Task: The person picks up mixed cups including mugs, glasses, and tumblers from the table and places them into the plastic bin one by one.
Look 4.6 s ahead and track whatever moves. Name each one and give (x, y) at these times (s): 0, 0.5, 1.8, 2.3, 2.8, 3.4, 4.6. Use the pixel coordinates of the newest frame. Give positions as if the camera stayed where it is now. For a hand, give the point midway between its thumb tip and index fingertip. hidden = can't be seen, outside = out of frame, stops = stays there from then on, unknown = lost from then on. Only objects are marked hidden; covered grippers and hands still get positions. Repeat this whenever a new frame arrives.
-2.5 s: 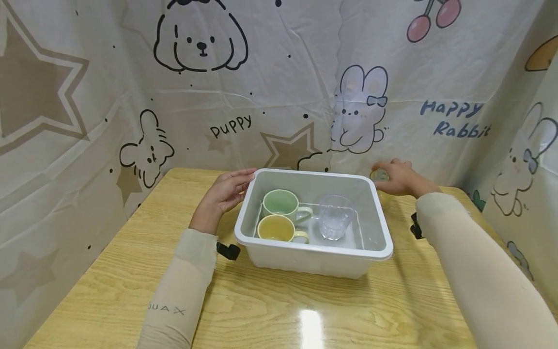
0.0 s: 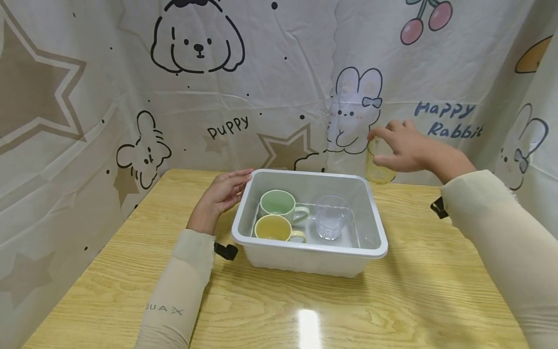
yellow-tinted glass tumbler: (380, 161) (375, 162) (351, 197) (339, 215) (334, 222) (332, 229) (329, 237)
right hand: (367, 150) (362, 152) (340, 189) (329, 208) (326, 220) (326, 231) (319, 239)

